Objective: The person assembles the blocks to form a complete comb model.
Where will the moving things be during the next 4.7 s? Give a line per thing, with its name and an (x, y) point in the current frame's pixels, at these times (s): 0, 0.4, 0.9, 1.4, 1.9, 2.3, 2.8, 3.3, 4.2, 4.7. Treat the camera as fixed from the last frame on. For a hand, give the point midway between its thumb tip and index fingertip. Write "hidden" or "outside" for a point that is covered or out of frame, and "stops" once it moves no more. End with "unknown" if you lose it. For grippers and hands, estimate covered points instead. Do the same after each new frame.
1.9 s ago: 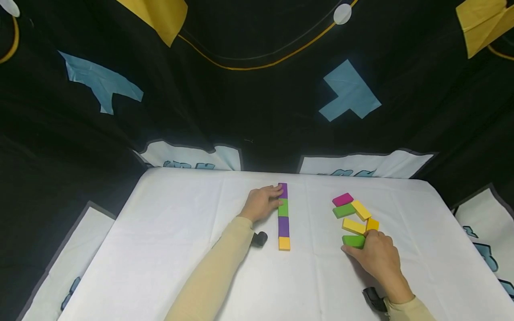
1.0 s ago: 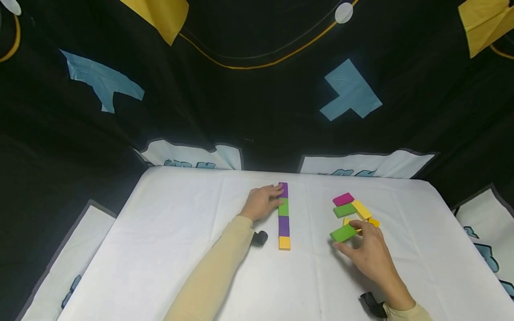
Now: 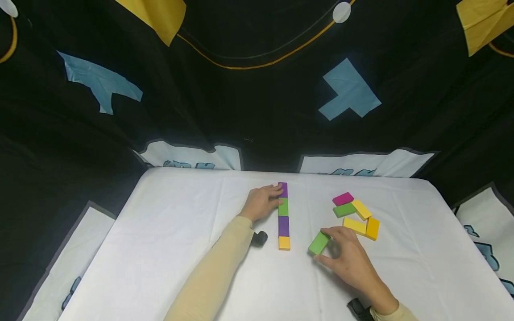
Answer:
green rectangular block: (319, 243) (309, 248) (300, 255) (293, 260) (290, 263) (287, 266) (286, 267) (286, 267) (286, 262) (286, 261)
right hand: (312, 243) (301, 249) (293, 256) (286, 259) (282, 262) (280, 265) (279, 267) (281, 268) (280, 262) (282, 258)

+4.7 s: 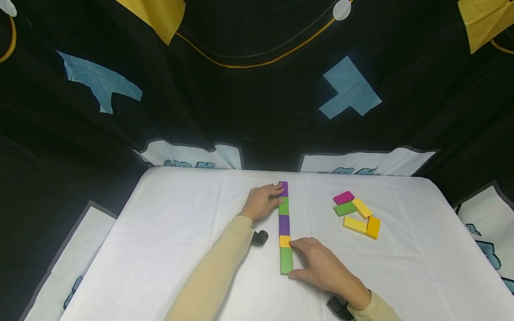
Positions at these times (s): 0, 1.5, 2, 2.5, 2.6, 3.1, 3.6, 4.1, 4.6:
right hand: (283, 257) (283, 258) (321, 228) (351, 218) (356, 217) (364, 217) (363, 223) stops

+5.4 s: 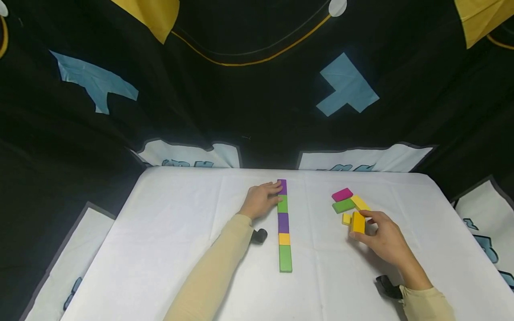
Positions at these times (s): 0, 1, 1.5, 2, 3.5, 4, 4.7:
orange-yellow rectangular block: (358, 224) (323, 247) (308, 264) (296, 275) (289, 290) stops
right hand: (347, 222) (311, 246) (297, 264) (285, 275) (277, 289) stops

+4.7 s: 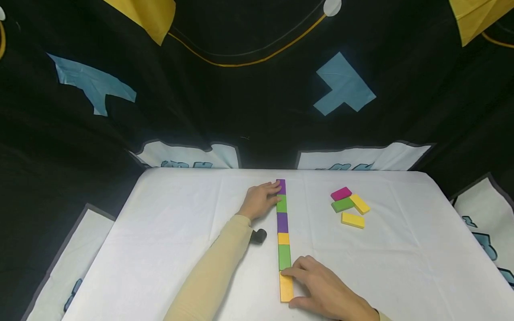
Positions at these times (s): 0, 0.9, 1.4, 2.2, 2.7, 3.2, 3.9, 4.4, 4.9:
yellow rectangular block: (353, 220) (353, 220) (353, 220) (353, 220) (353, 220) (352, 220) (352, 220) (348, 220) (343, 214)
right hand: (278, 286) (278, 287) (295, 257) (327, 225) (345, 215) (346, 217) (345, 220) (341, 220) (334, 213)

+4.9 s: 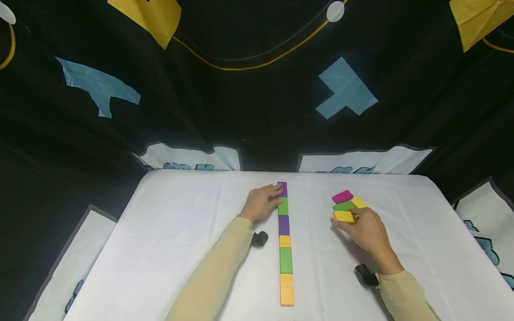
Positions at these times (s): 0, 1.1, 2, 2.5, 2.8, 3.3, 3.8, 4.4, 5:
yellow rectangular block: (345, 217) (321, 201) (307, 191) (301, 186) (300, 184) (298, 184) stops
right hand: (335, 216) (313, 200) (300, 190) (294, 186) (293, 185) stops

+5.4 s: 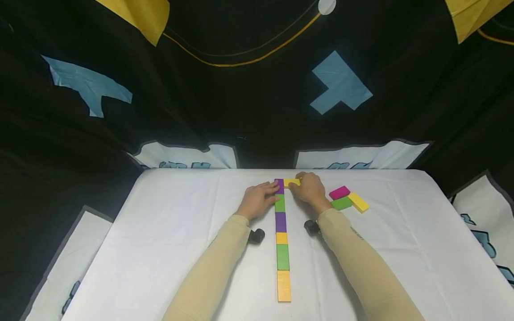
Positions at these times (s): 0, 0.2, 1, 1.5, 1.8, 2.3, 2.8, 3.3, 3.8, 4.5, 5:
magenta rectangular block: (340, 193) (340, 193) (340, 193) (340, 193) (339, 192) (338, 190) (337, 190) (335, 188) (330, 189) (315, 192) (303, 195)
right hand: (287, 180) (290, 177) (317, 174) (328, 182) (331, 188) (332, 188) (332, 191) (329, 188) (324, 189) (310, 193) (297, 195)

